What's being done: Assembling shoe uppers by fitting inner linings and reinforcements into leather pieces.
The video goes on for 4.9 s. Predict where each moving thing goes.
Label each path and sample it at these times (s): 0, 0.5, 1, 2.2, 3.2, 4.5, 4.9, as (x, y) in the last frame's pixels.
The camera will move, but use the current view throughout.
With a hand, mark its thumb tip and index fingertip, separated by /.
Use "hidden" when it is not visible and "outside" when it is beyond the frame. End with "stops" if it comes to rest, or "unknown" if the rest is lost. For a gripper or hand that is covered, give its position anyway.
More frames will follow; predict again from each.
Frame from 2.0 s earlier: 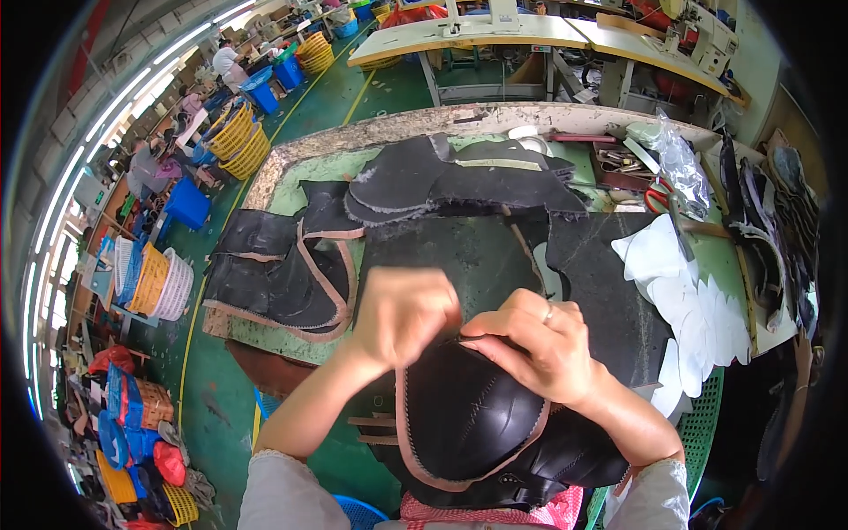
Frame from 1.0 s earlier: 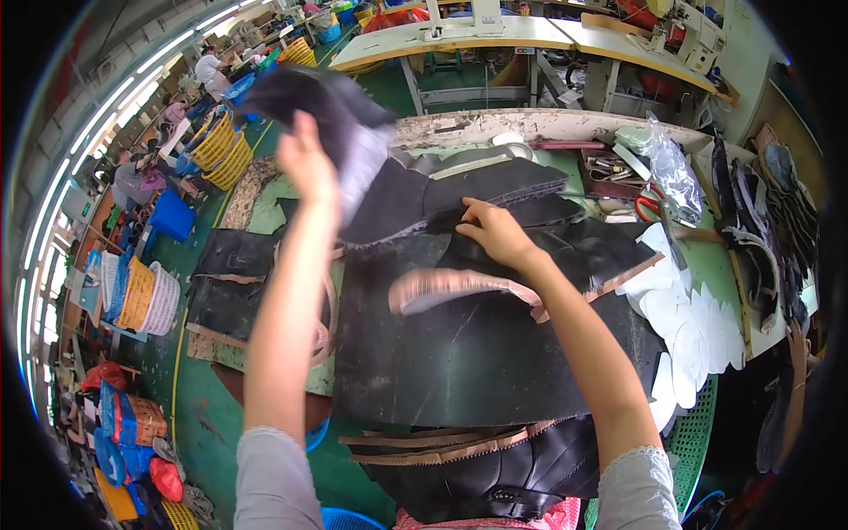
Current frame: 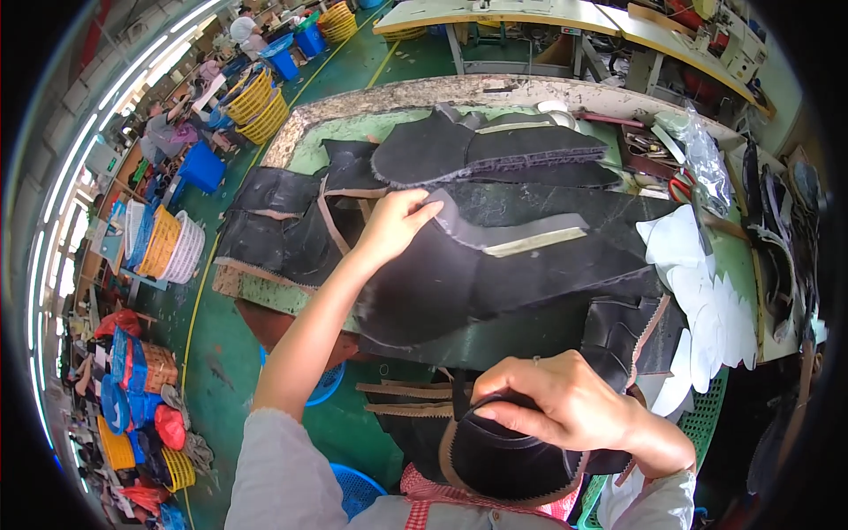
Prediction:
black leather boot upper with tan trim: (517, 453) (509, 408) (522, 407) (509, 420) (499, 426) (547, 410) (569, 411)
grey fur lining with black backing: (484, 272) (573, 235) (574, 233) (628, 252) (536, 356) (593, 350) (620, 346)
left hand: (442, 208)/(416, 216) (483, 282)/(501, 282) (496, 293)/(511, 285) (503, 358)/(500, 321) (476, 393)/(492, 356) (529, 390)/(531, 354) (535, 393)/(502, 371)
right hand: (487, 414)/(488, 392) (516, 305)/(531, 292) (526, 305)/(548, 287) (537, 360)/(588, 345) (574, 396)/(590, 363) (598, 385)/(630, 367) (637, 372)/(643, 360)

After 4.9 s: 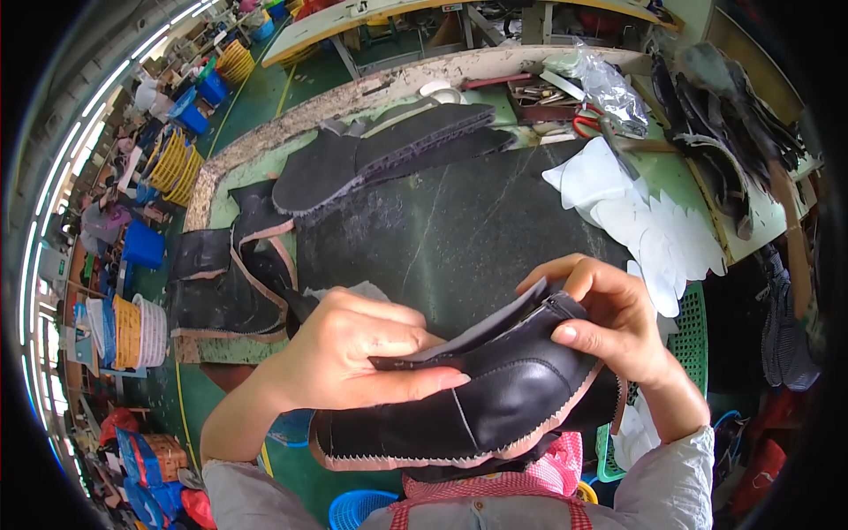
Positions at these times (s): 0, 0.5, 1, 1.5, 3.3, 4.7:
black leather boot upper with tan trim: (490, 395) (478, 400) (488, 400) (445, 136) (358, 313) (393, 320)
grey fur lining with black backing: (477, 331) (504, 313) (523, 318) outside (488, 281) (477, 281)
left hand: (451, 385)/(404, 372) (478, 358)/(440, 337) (485, 348)/(477, 327) (340, 106)/(327, 104) (459, 358)/(470, 314) (439, 266)/(435, 242)
right hand: (556, 336)/(566, 318) (523, 347)/(563, 330) (530, 338)/(569, 303) (542, 277)/(580, 125) (529, 307)/(525, 276) (540, 306)/(522, 287)

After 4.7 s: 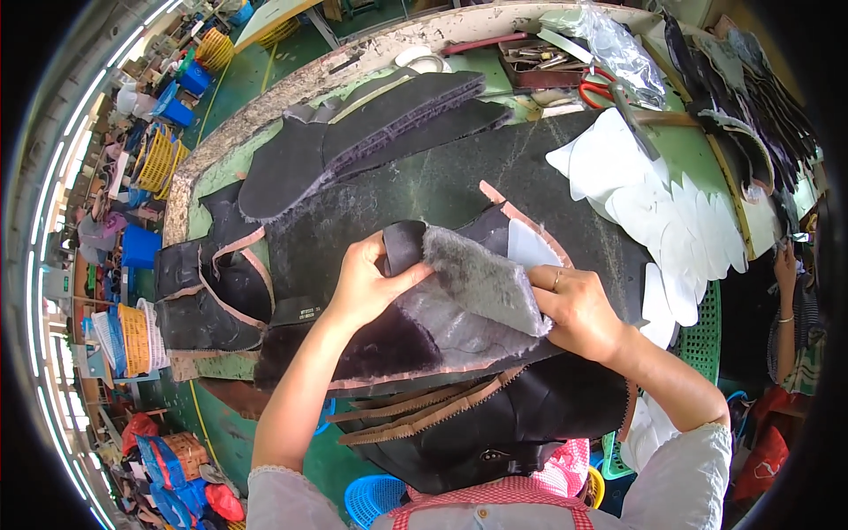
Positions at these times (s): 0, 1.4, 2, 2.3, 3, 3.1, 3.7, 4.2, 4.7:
black leather boot upper with tan trim: (378, 342) (360, 369) (337, 352) (418, 332) (399, 374) (327, 417) (332, 327) (343, 324) (334, 324)
grey fur lining with black backing: (470, 291) (494, 286) (481, 288) (494, 278) (446, 277) (462, 333) (456, 288) (455, 268) (452, 285)
left hand: (427, 274)/(421, 246) (455, 393)/(478, 340) (407, 366)/(452, 358) (374, 347)/(433, 302) (337, 367)/(317, 325) (353, 382)/(348, 339) (454, 373)/(449, 330) (437, 329)/(430, 319) (456, 391)/(485, 350)
right hand: (544, 317)/(523, 300) (524, 256)/(542, 235) (548, 353)/(522, 322) (545, 315)/(542, 291) (542, 332)/(580, 269) (558, 294)/(592, 274) (557, 326)/(548, 327) (512, 367)/(505, 366) (515, 282)/(516, 243)

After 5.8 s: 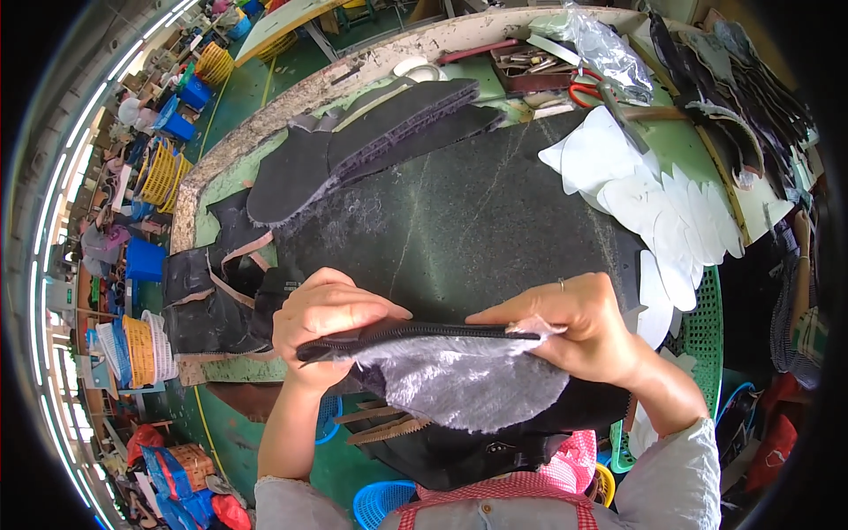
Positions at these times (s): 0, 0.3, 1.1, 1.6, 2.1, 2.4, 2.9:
black leather boot upper with tan trim: (398, 334) (358, 357) (350, 381) (475, 167) (508, 310) (505, 293) (477, 322)
grey fur lining with black backing: (466, 378) (464, 360) (450, 385) (479, 343) (440, 214) (447, 195) (417, 150)
left hand: (382, 348)/(378, 311) (394, 354)/(380, 315) (415, 338)/(391, 318) (391, 401)/(396, 263) (386, 319)/(330, 211) (378, 262)/(368, 210) (383, 316)/(369, 249)
right hand: (514, 346)/(494, 331) (518, 331)/(490, 308) (532, 336)/(503, 315) (540, 235)/(540, 249) (555, 149)/(517, 140) (609, 131)/(568, 122) (575, 240)/(566, 159)

